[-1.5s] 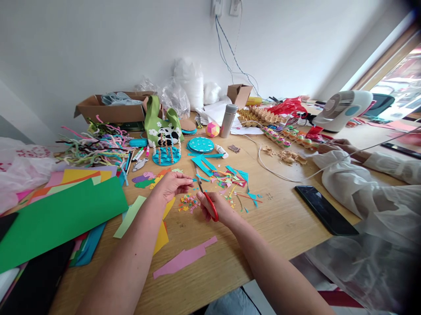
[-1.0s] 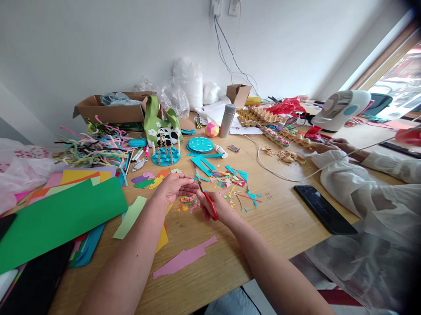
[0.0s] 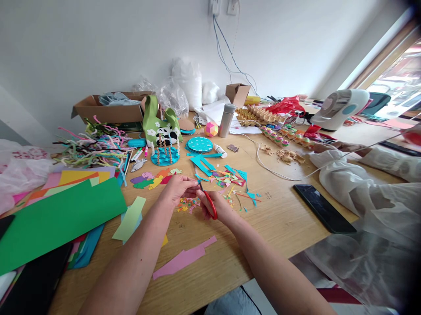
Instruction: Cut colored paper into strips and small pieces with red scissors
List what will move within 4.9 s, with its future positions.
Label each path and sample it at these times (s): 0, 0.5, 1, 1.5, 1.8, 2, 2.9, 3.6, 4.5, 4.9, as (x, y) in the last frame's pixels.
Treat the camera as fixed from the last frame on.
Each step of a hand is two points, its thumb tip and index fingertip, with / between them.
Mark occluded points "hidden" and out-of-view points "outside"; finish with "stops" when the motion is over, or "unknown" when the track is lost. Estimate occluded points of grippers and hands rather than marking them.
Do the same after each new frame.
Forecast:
red-handled scissors: (209, 201) (209, 201) (209, 201) (209, 201) (209, 201) (209, 201) (209, 202) (220, 189) (214, 184) (204, 181)
left hand: (202, 183)/(199, 185) (202, 183)/(198, 184) (200, 183)/(198, 185) (201, 183)/(199, 184) (200, 183)/(198, 184) (201, 183)/(199, 184) (196, 183)/(193, 182) (205, 187)/(198, 188) (191, 177)/(188, 178) (189, 176)/(188, 177)
right hand: (194, 190)/(203, 208) (194, 190)/(203, 207) (195, 190)/(203, 209) (194, 190)/(203, 208) (194, 190)/(203, 207) (193, 190)/(204, 207) (194, 191)/(203, 209) (202, 184)/(209, 189) (214, 179)/(213, 178) (205, 177)/(203, 176)

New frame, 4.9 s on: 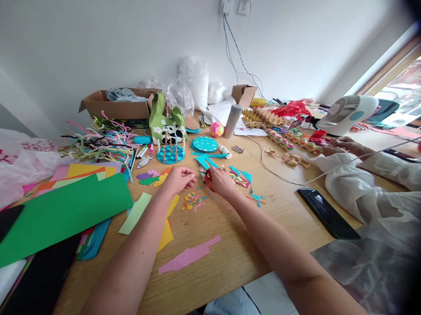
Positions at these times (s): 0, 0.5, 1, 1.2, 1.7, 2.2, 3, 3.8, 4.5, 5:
red-handled scissors: (209, 180) (217, 179) (223, 178) (223, 179) (220, 181) (220, 182) (224, 179) (221, 184) (209, 193) (210, 194)
blue paper strip: (205, 175) (202, 178) (203, 185) (204, 187) (203, 183) (204, 183) (202, 180) (203, 172) stops
left hand: (196, 175)/(194, 176) (206, 175)/(200, 176) (207, 184)/(204, 186) (208, 188)/(205, 189) (210, 186)/(206, 188) (212, 185)/(206, 187) (206, 178)/(202, 176) (204, 173)/(200, 169) stops
right hand: (210, 177)/(208, 176) (202, 177)/(208, 178) (207, 176)/(213, 178) (207, 178)/(213, 179) (205, 180)/(210, 180) (205, 181)/(210, 179) (207, 176)/(212, 179) (211, 170)/(208, 184) (198, 180)/(199, 193) (199, 181)/(200, 195)

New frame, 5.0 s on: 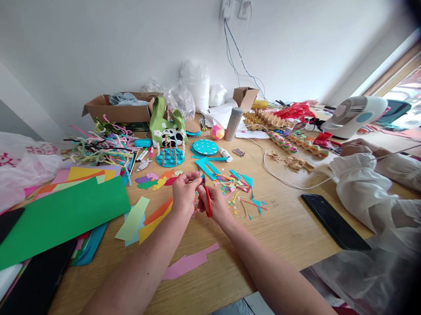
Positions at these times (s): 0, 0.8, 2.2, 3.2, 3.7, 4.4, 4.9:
red-handled scissors: (208, 199) (208, 199) (209, 198) (223, 187) (220, 188) (208, 200) (208, 199)
blue paper strip: (202, 177) (202, 177) (202, 178) (204, 182) (197, 182) (190, 177) (191, 178)
right hand: (196, 185)/(198, 200) (195, 186)/(198, 199) (197, 185)/(201, 199) (217, 173)/(211, 185) (206, 182)/(208, 187) (192, 190)/(200, 206) (192, 191)/(201, 205)

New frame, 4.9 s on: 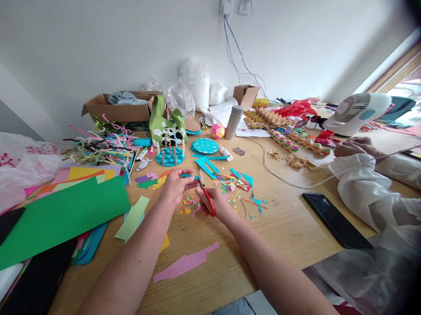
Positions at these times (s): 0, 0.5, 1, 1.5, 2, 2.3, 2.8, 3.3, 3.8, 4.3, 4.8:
blue paper strip: (191, 177) (190, 177) (193, 179) (194, 176) (198, 178) (199, 178) (200, 178) (200, 178) (200, 178) (194, 181) (193, 184)

